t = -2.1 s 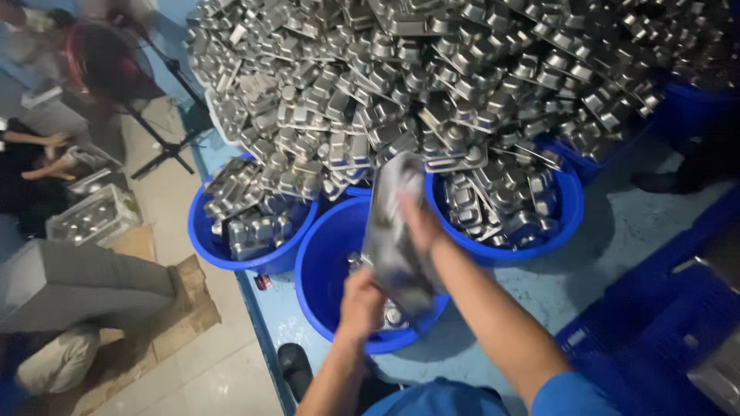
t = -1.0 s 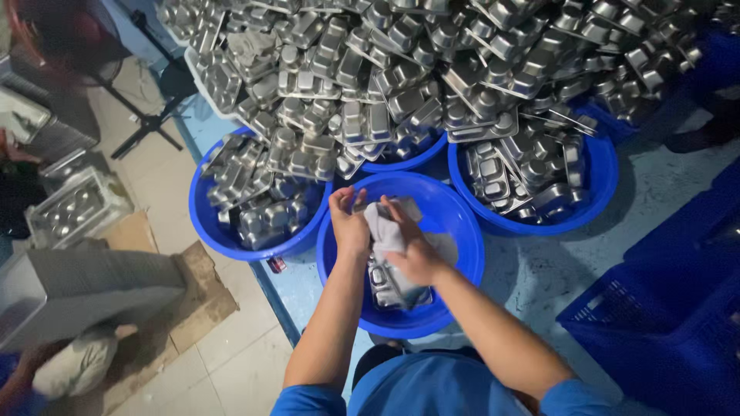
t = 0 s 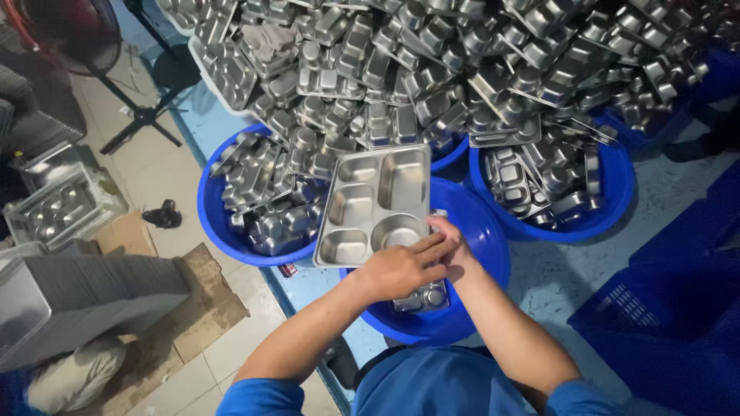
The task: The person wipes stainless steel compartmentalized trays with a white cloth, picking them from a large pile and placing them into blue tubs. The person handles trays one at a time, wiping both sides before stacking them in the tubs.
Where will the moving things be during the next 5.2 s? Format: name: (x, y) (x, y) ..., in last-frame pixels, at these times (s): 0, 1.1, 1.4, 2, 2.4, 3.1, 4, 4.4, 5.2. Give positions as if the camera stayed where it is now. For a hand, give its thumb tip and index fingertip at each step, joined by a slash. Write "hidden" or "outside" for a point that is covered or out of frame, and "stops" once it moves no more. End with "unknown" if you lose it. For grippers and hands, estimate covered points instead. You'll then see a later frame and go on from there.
white cloth: (439, 220) (443, 178) (446, 187) (451, 218) (440, 226) (436, 239) (429, 296) (440, 293) (694, 364)
steel compartment tray: (375, 206) (404, 200) (408, 217) (418, 250) (427, 249) (444, 256) (456, 222) (467, 221) (611, 220)
left hand: (430, 273)/(447, 269) (372, 263)/(364, 225) (385, 290)/(357, 237) (392, 304)/(382, 243) (381, 278)/(388, 247) (389, 280)/(392, 246) (407, 261)/(402, 220) (417, 262)/(413, 219) (496, 210)/(521, 189)
right hand: (435, 215)/(416, 223) (415, 211)/(438, 188) (445, 200)/(446, 194) (432, 214)/(451, 181) (432, 221)/(426, 195) (453, 226)/(451, 199) (447, 304)/(432, 287) (450, 294)/(445, 276) (716, 383)/(713, 355)

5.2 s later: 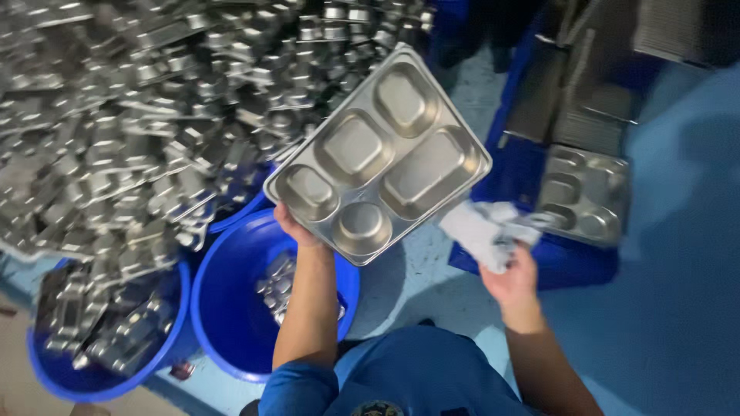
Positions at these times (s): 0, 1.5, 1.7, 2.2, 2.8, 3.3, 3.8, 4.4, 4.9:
white cloth: (491, 231) (541, 190) (466, 194) (331, 260) (291, 282) (253, 272) (242, 248) (258, 245) (286, 255)
steel compartment tray: (377, 156) (562, 211) (562, 211) (562, 211) (562, 211) hidden hidden hidden hidden
steel compartment tray: hidden hidden hidden (258, 259) (258, 259) (258, 259) (258, 259) (258, 259) (238, 222)
left hand: (276, 201)/(294, 169) (512, 197)/(521, 195) (449, 217)/(460, 198) (279, 305)/(296, 265) (272, 304)/(290, 282) (226, 294)/(216, 285) (236, 271)/(231, 275) (235, 258)/(231, 257) (221, 244)/(224, 252)
right hand: (507, 238)/(500, 217) (599, 213)/(583, 186) (506, 193)/(501, 171) (356, 221)/(352, 213) (282, 260)/(273, 251) (268, 248)/(263, 246) (254, 233)/(255, 220) (265, 239)/(262, 240) (296, 251)/(295, 253)

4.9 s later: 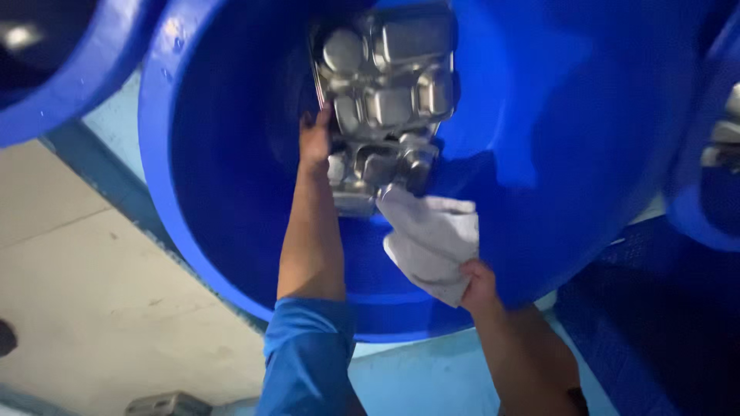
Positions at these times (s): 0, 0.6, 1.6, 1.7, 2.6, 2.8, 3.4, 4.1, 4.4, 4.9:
white cloth: (432, 240) (521, 363) hidden hidden hidden hidden hidden hidden hidden hidden
steel compartment tray: (385, 72) (458, 326) outside outside hidden hidden hidden hidden hidden hidden
left hand: (329, 105)/(313, 109) outside unknown
right hand: (465, 270)/(454, 258) (525, 352)/(498, 325) unknown

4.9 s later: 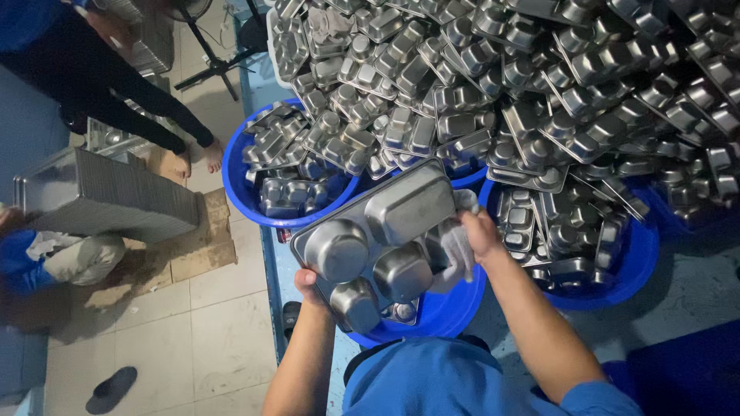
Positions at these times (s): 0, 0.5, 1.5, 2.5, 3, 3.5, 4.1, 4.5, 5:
white cloth: (457, 245) (430, 211) (480, 212) (455, 247) (454, 259) (433, 202) (458, 203) (455, 223) (428, 206)
steel compartment tray: (379, 245) (404, 274) (417, 217) (409, 195) (414, 184) (406, 194) (403, 216) (418, 231) (428, 229)
left hand: (313, 275)/(345, 235) (393, 309)/(414, 244) (407, 282)/(406, 220) (409, 275)/(418, 209) (364, 223)/(368, 206) (363, 241)/(371, 213) (366, 246)/(363, 216) (393, 258)/(387, 217) (388, 241)/(386, 218)
right hand: (458, 207)/(448, 200) (424, 237)/(445, 199) (517, 196)/(480, 186) (452, 224)/(447, 216) (444, 237)/(451, 233) (414, 218)/(426, 199) (458, 187)/(470, 164) (437, 199)/(439, 188) (410, 253)/(417, 197)

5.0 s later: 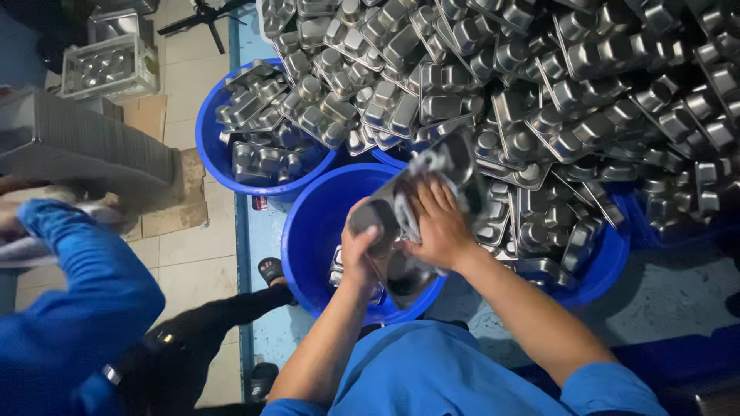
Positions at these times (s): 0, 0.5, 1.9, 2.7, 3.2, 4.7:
white cloth: (419, 194) (416, 226) (375, 273) (442, 239) (472, 331) (590, 390)
steel compartment tray: (416, 220) (418, 222) (405, 191) (375, 180) (540, 240) outside
left hand: (371, 228)/(373, 201) (375, 236)/(374, 203) (369, 214)/(368, 180) (287, 206)/(306, 183) (437, 260)/(459, 250) (570, 363)/(565, 349)
right hand: (394, 241)/(408, 183) (419, 213)/(421, 190) (373, 283)/(375, 258) (461, 233)/(451, 218) (494, 316)/(488, 300) outside/(612, 398)

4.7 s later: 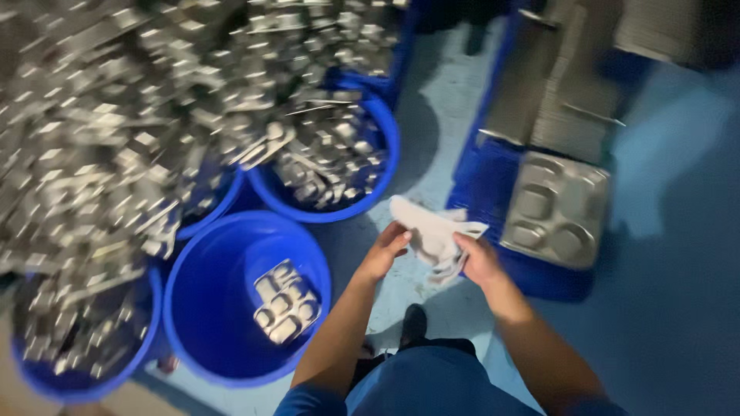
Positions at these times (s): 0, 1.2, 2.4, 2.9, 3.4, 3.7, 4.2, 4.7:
white cloth: (435, 235) (190, 225) (220, 287) (272, 266) (303, 261) (284, 253) (199, 274) (194, 287)
steel compartment tray: (287, 312) (287, 312) (287, 312) (287, 312) (257, 264) (254, 262) (146, 292) (123, 335)
left hand: (406, 235)/(407, 225) (154, 242)/(156, 237) (220, 296)/(222, 295) (268, 270)/(271, 265) (258, 272)/(263, 276) (276, 281)/(277, 276) (181, 298)/(190, 287) (171, 326)/(188, 305)
right hand: (460, 236)/(449, 224) (220, 178)/(217, 183) (251, 266)/(246, 262) (282, 268)/(285, 265) (309, 266)/(310, 264) (283, 241)/(275, 249) (217, 276)/(215, 281) (204, 290)/(201, 297)

